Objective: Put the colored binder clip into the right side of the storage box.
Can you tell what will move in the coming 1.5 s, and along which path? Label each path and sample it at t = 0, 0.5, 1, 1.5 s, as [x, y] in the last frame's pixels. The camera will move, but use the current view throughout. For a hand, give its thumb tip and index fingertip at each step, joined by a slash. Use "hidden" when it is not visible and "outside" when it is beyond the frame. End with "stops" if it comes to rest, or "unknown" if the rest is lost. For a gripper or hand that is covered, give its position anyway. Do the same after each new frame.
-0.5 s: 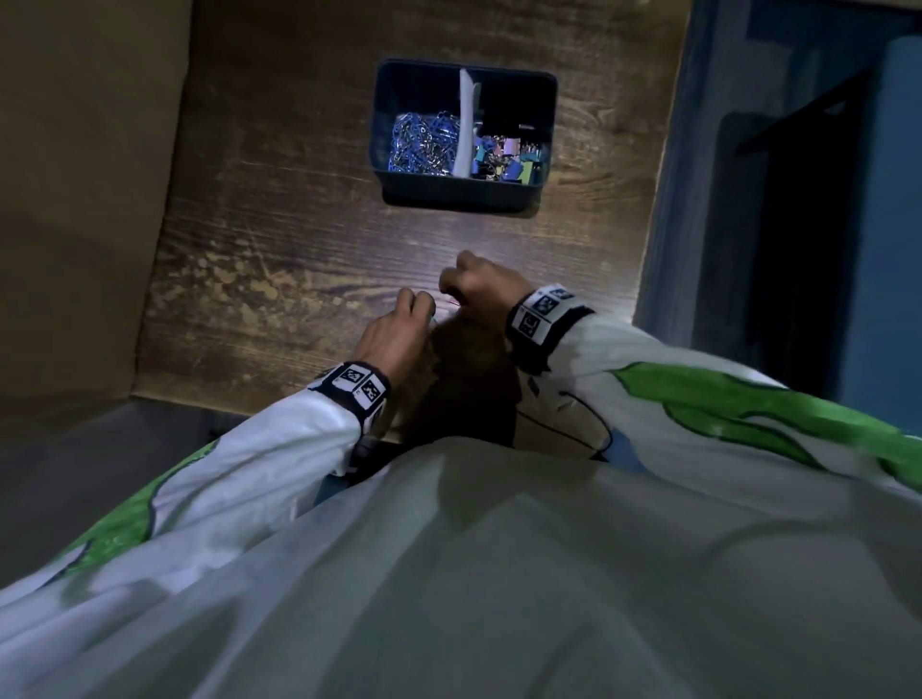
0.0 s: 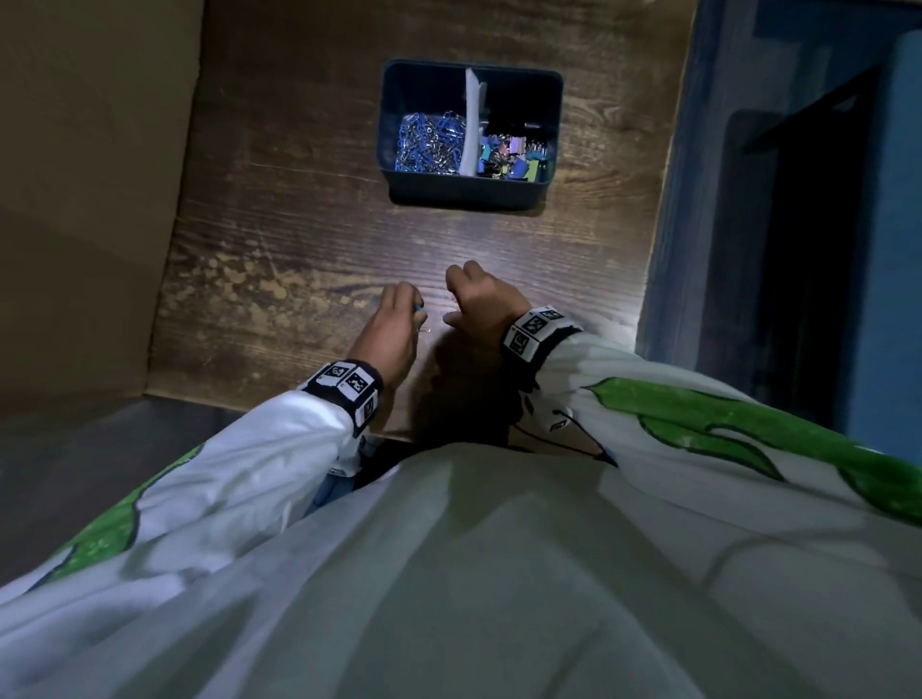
small blue binder clip: hidden hidden [415, 327] [508, 192]
left hand: [417, 315]/[418, 310] [505, 144]/[516, 124] [413, 346]/[420, 325] [518, 201]/[512, 187]
right hand: [457, 315]/[455, 285] [521, 233]/[510, 231] [549, 170]/[557, 151] [540, 212]/[548, 203]

